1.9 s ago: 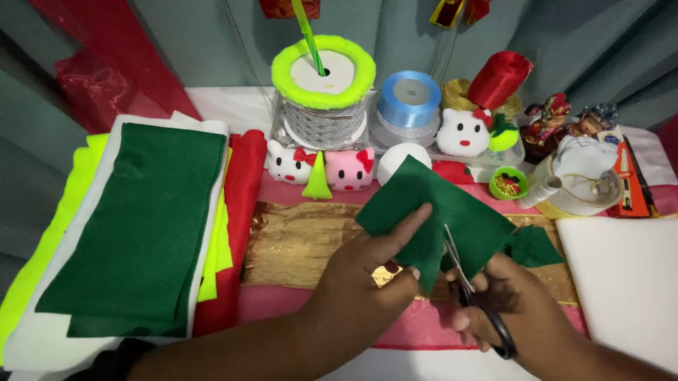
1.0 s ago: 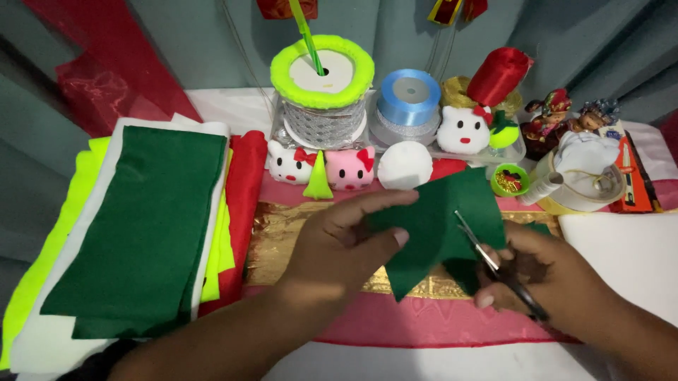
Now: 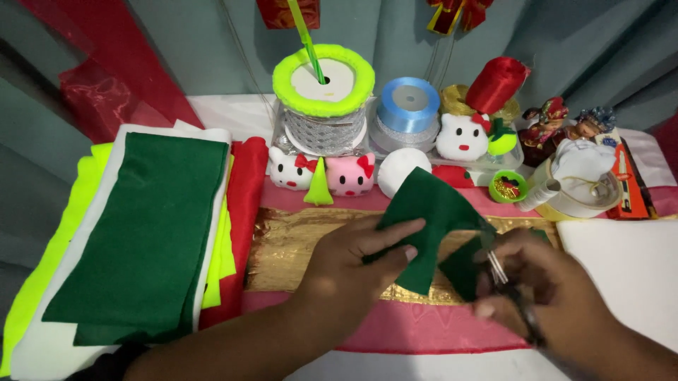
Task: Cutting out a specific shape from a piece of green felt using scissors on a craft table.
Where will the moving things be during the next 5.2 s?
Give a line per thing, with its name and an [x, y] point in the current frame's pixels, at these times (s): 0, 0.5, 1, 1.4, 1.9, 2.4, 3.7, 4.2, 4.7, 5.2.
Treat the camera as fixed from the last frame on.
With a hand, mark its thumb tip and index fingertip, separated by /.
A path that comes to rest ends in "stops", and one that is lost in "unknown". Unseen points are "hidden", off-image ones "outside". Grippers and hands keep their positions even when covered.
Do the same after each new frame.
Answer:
black-handled scissors: [506, 288] [477, 293] [474, 295] [472, 293] stops
small dark green felt piece: [424, 220] [438, 245] [440, 248] [441, 247] [440, 247] [438, 248] [430, 269] [423, 269] [428, 280] [425, 280]
left hand: [412, 250]/[422, 224] [421, 273]/[440, 243] [426, 280]/[442, 250] [425, 280]/[444, 248] [423, 283]/[443, 248] [423, 279]/[438, 242] [410, 283]/[442, 247] [401, 279]/[437, 242] [406, 288]/[444, 256] [406, 289]/[444, 253]
right hand: [475, 311]/[487, 270] [453, 314]/[463, 278] [450, 314]/[463, 281] [451, 311]/[465, 286] [449, 309]/[461, 278] [448, 307]/[463, 280] [450, 313]/[458, 280] stops

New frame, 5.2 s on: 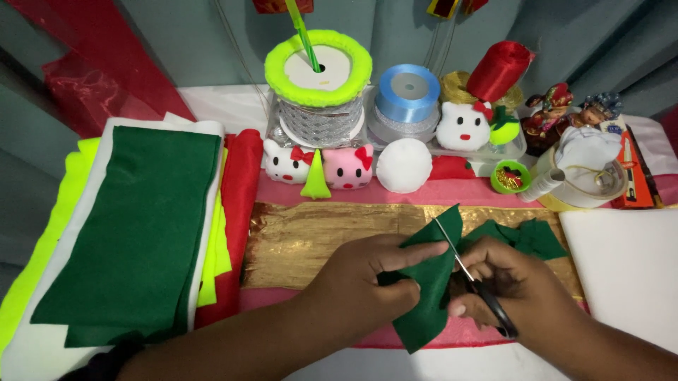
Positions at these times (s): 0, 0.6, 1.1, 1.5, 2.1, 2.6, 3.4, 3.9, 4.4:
black-handled scissors: [475, 284] [474, 278] [516, 255] [501, 262] [509, 273] [498, 254] [479, 300] [476, 298] [474, 296]
small dark green felt piece: [426, 275] [421, 277] [426, 299] [427, 306] [422, 241] [392, 206] [410, 222] stops
left hand: [406, 285]/[445, 247] [418, 284]/[444, 246] [429, 308]/[433, 199] [423, 308]/[437, 216] [438, 275]/[450, 237] [409, 236]/[419, 217] [422, 264]/[429, 225] stops
right hand: [450, 311]/[464, 277] [449, 301]/[463, 274] [477, 273]/[484, 231] [468, 281]/[478, 248] [470, 285]/[490, 255] [478, 265]/[485, 232] [448, 330]/[449, 292] stops

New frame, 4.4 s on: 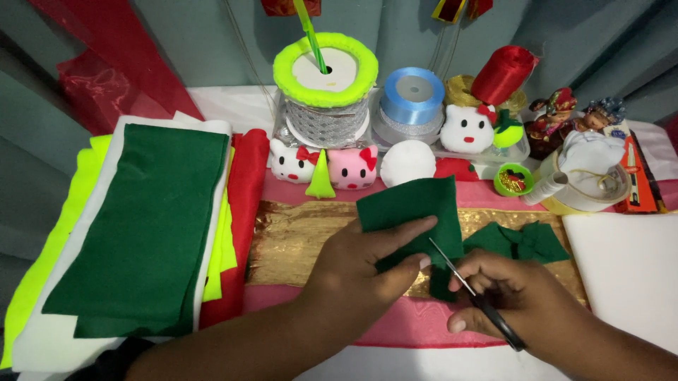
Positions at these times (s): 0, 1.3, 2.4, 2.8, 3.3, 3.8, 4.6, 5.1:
black-handled scissors: [476, 296] [475, 301] [483, 292] [479, 289] [483, 286] stops
small dark green felt piece: [411, 220] [421, 231] [413, 215] [430, 222] [441, 234] [443, 234] [444, 232] [434, 228]
left hand: [421, 260]/[431, 223] [418, 271]/[437, 231] [404, 231]/[416, 205] [423, 264]/[439, 216] [431, 283]/[457, 248] [442, 299]/[464, 247] [440, 298]/[459, 243] [426, 273]/[446, 228]
right hand: [448, 328]/[455, 293] [448, 333]/[457, 302] [451, 325]/[467, 289] [452, 309]/[458, 282] [456, 301]/[457, 277] [459, 300]/[462, 275] [454, 297]/[461, 272] [460, 303]/[460, 277]

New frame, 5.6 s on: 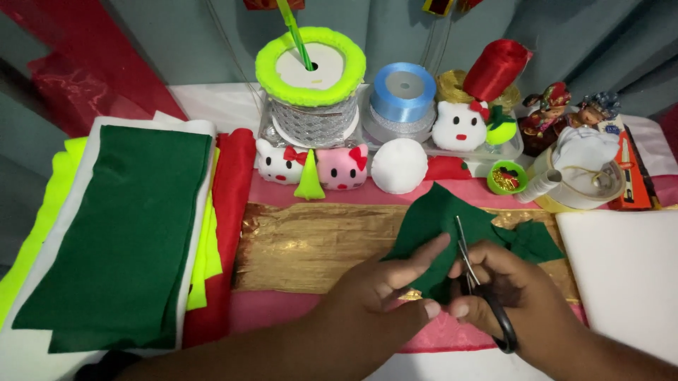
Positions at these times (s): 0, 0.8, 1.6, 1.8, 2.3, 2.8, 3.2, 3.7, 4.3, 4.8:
small dark green felt piece: [432, 233] [433, 234] [431, 231] [432, 230] [436, 239] [429, 238] [432, 238] [425, 241] [416, 245] [421, 249]
left hand: [435, 303]/[448, 239] [434, 307]/[448, 237] [427, 293]/[443, 232] [430, 294]/[445, 235] [432, 303]/[451, 245] [420, 286]/[439, 239] [425, 292]/[445, 247] [414, 272]/[434, 238] [405, 265]/[422, 220] [405, 272]/[426, 223]

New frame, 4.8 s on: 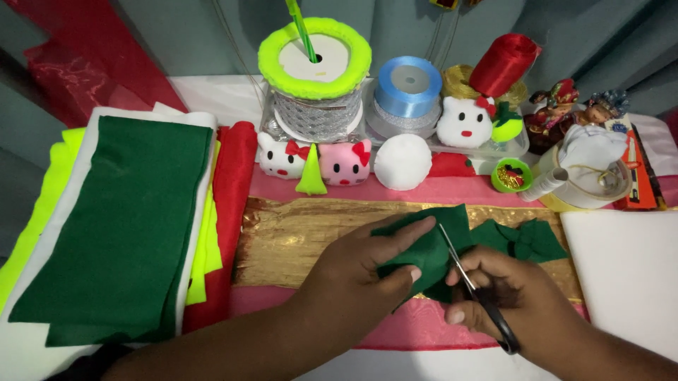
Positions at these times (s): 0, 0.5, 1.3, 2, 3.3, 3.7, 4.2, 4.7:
black-handled scissors: [476, 291] [474, 286] [482, 302] [487, 315] [486, 291] [473, 298] [470, 307] [471, 310]
small dark green felt piece: [426, 248] [422, 243] [417, 241] [430, 264] [427, 231] [428, 226] [416, 235] [425, 243]
left hand: [409, 271]/[430, 222] [406, 265]/[428, 217] [404, 270]/[428, 216] [402, 284]/[448, 246] [399, 238]/[410, 212] [425, 270]/[422, 185] [417, 258]/[426, 228] [417, 272]/[428, 229]
right hand: [445, 316]/[454, 289] [446, 309]/[455, 285] [460, 331]/[454, 295] [464, 352]/[451, 310] [456, 321]/[465, 295] [444, 325]/[453, 294] [441, 336]/[450, 306] [443, 338]/[451, 308]

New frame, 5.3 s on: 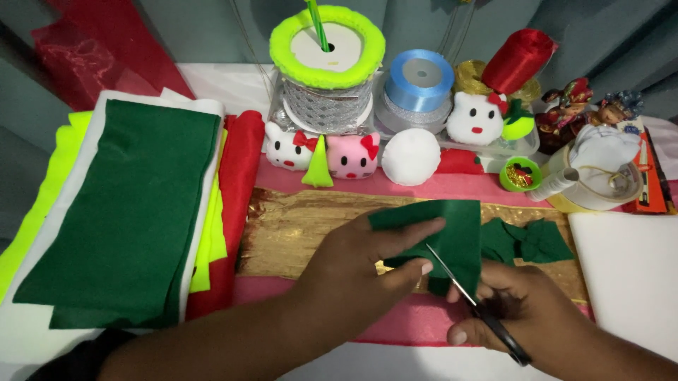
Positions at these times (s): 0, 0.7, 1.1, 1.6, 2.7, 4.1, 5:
black-handled scissors: [477, 307] [477, 316] [478, 317] [475, 316] [477, 316] [482, 307] [497, 302]
small dark green felt piece: [434, 239] [442, 258] [443, 261] [441, 259] [442, 261] [436, 235] [445, 266]
left hand: [422, 266]/[437, 221] [424, 285]/[450, 244] [424, 291]/[455, 248] [427, 289]/[453, 241] [423, 295]/[452, 238] [411, 243]/[427, 225] [419, 281]/[460, 250]
right hand: [447, 336]/[458, 307] [453, 348]/[455, 314] [455, 351]/[452, 313] [453, 345]/[451, 308] [453, 349]/[455, 314] [451, 338]/[459, 309] [461, 327]/[452, 276]

